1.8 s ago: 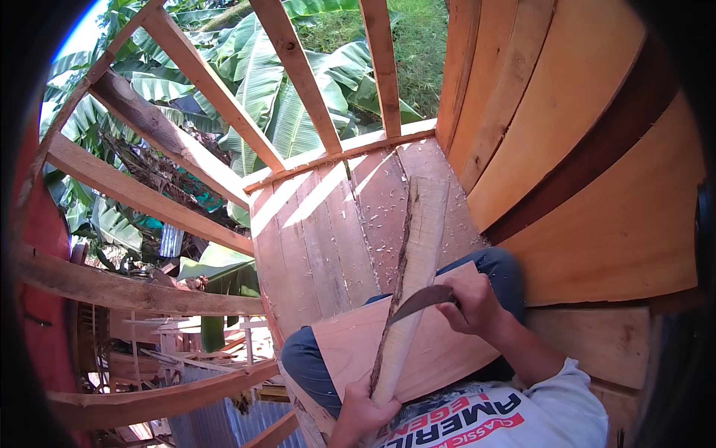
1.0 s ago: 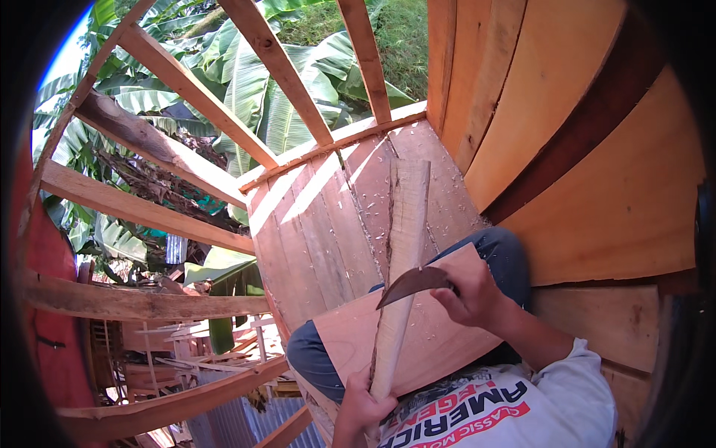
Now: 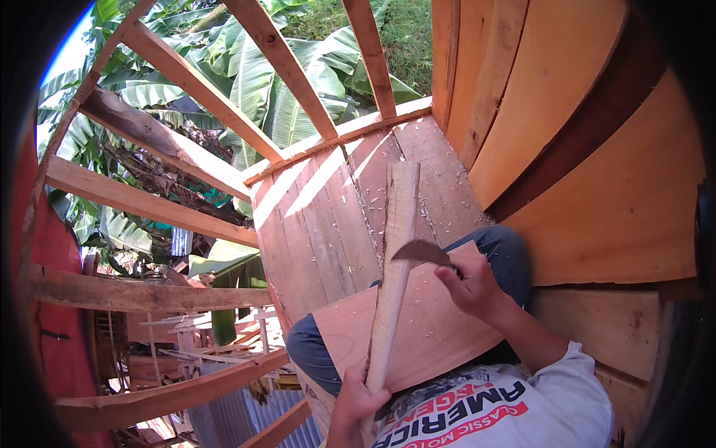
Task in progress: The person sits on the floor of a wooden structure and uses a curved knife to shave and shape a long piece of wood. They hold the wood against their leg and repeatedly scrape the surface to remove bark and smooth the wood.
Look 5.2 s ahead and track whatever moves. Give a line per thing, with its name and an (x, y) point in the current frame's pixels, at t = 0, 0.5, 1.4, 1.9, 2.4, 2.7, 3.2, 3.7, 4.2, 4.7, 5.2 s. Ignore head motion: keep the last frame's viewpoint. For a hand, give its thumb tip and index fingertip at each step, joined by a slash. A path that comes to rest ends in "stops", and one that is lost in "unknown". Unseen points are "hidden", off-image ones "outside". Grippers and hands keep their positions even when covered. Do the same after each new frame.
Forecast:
long wooden stick with bark edge: (395, 278) (398, 285) (402, 287) (425, 295) (424, 295) (417, 294) (388, 284) (336, 268) (304, 304) (375, 312) (375, 304)
curved knife: (428, 253) (405, 332) (452, 266) (497, 213) (472, 235) (436, 276) (425, 259) (442, 168) (324, 37) (446, 220) (429, 260)
left hand: (387, 390)/(383, 368) (399, 389)/(411, 352) (402, 398)/(409, 364) (421, 388)/(416, 346) (416, 395)/(409, 361) (405, 399)/(397, 360) (395, 394)/(394, 361) (385, 337)/(373, 310) (360, 359)/(344, 331) (389, 372)/(363, 352) (429, 422)/(436, 385)
right hand: (435, 265)/(451, 275) (411, 342)/(428, 329) (450, 278)/(465, 275) (492, 230)/(503, 235) (467, 253)/(487, 253) (434, 284)/(462, 269) (426, 270)/(452, 266) (431, 183)/(452, 189) (354, 65)/(368, 67) (440, 244)/(459, 255) (436, 276)/(451, 281)

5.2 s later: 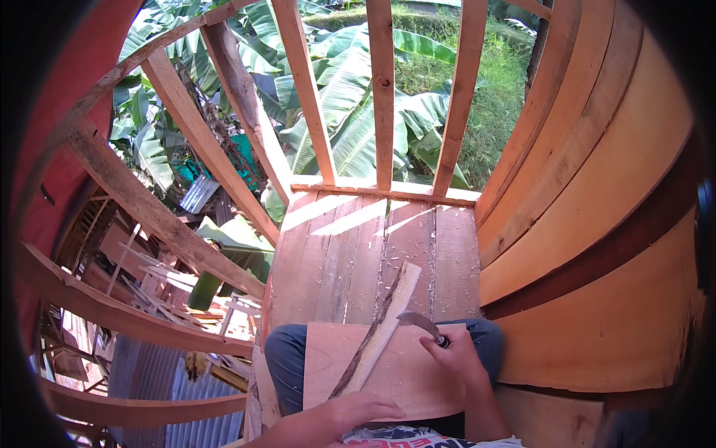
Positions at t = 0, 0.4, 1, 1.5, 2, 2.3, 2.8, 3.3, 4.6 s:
curved knife: (424, 324) (434, 332) (447, 317) stops

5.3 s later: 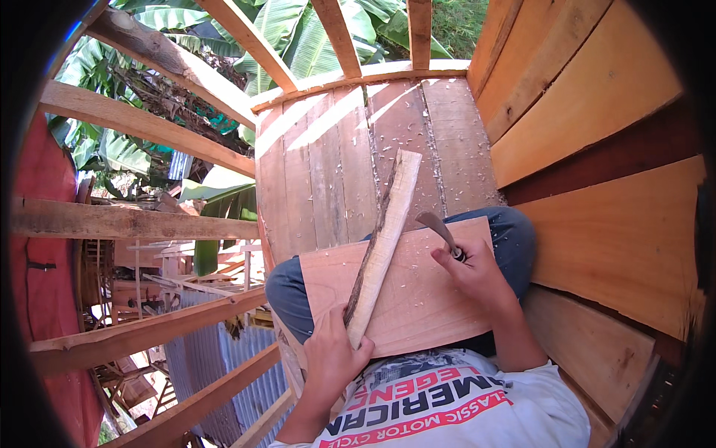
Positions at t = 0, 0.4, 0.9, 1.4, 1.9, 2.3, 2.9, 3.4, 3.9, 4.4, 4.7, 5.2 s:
long wooden stick with bark edge: (381, 249) (357, 244) (372, 233) (374, 230) (375, 233) (402, 252) (396, 247) (411, 252) (403, 252) (410, 245) (406, 250) (412, 241)
curved knife: (441, 230) (402, 266) (383, 285) (395, 281) (391, 285) (466, 204) (438, 245) (435, 231) (432, 238) (412, 279) (438, 226) (416, 259)
left hand: (365, 340)/(346, 311) (343, 326)/(333, 317) (364, 337)/(352, 308) (362, 344)/(350, 311) (364, 347)/(353, 315) (370, 359)/(367, 326) (367, 354)/(361, 322) (378, 355)/(368, 319) (375, 355)/(364, 319) (374, 357)/(364, 319) (372, 354)/(362, 318) (370, 350)/(363, 315)
right hand: (432, 251)/(444, 267) (414, 275)/(423, 276) (409, 289)/(415, 283) (425, 268)/(432, 264) (424, 268)/(435, 272) (473, 217)/(478, 224) (461, 248)/(466, 253) (454, 238)/(463, 244) (448, 237)/(459, 245) (446, 238)/(457, 247) (443, 239)/(452, 241) (433, 264)/(446, 262)

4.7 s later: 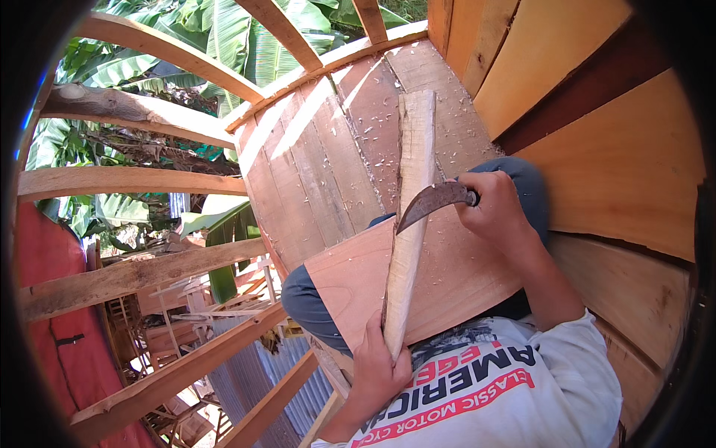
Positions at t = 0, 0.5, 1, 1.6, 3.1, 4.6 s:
long wooden stick with bark edge: (409, 230) (413, 219) (384, 220) (393, 216) (412, 217) (391, 220)
curved knife: (437, 196) (422, 237) (441, 175) (427, 208) (435, 201) (402, 262)
left hand: (401, 344)/(383, 310) (398, 341)/(382, 306) (370, 345)/(360, 305) (371, 345)/(362, 305) (372, 339)/(357, 301) (373, 340)/(352, 302)
right hand: (446, 208)/(456, 208) (442, 237)/(455, 233) (456, 223)/(464, 209) (437, 239)/(455, 225) (440, 224)/(467, 216) (423, 236)/(454, 222)

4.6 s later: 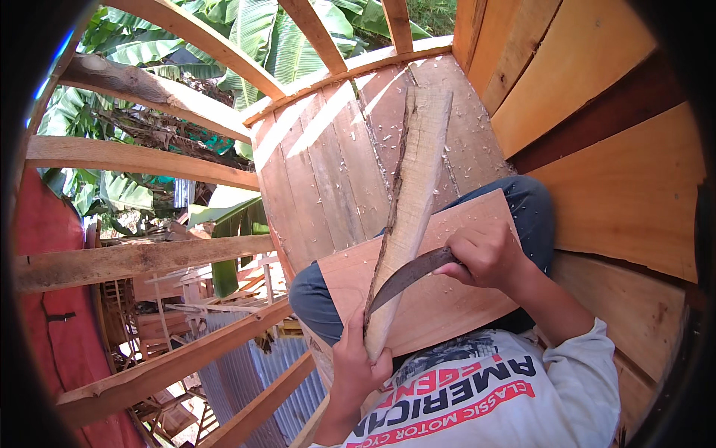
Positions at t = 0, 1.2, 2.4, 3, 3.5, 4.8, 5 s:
long wooden stick with bark edge: (407, 227) (417, 221) (405, 225) (406, 226) (394, 223) (370, 240) (370, 245)
curved knife: (417, 269) (419, 270) (419, 247) (438, 164) (419, 199) (415, 168) (394, 231)
left hand: (380, 345)/(363, 305) (379, 344)/(364, 304) (370, 346)/(355, 307) (368, 349)/(357, 308) (367, 351)/(354, 309) (363, 365)/(362, 320) (364, 364)/(362, 319)
right hand: (440, 244)/(470, 234) (441, 239)/(468, 227) (451, 213)/(481, 212) (439, 204)/(463, 200) (431, 218)/(460, 209) (443, 203)/(447, 188) (440, 247)/(439, 238)

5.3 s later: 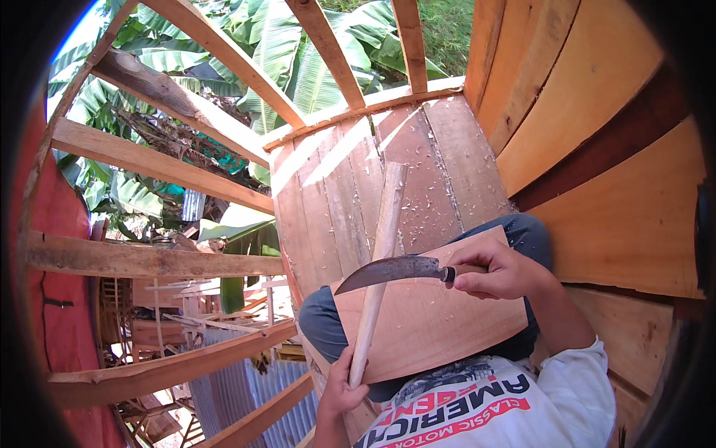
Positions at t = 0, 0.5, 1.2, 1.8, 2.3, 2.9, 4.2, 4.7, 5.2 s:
long wooden stick with bark edge: (378, 274) (377, 272) (390, 277) (379, 274) (387, 274) (380, 277) (380, 281) (394, 283) (385, 283)
curved knife: (405, 268) (422, 202) (406, 273) (425, 209) (457, 180) (432, 204) (421, 208) (412, 261) (524, 152)
right hand: (457, 260)/(458, 273) (462, 251)/(459, 266) (460, 263)/(457, 258) (458, 264)/(463, 266) (473, 230)/(481, 216) (467, 259)/(469, 258) (456, 252)/(463, 250) (462, 265)/(468, 257) (514, 206)/(515, 223)

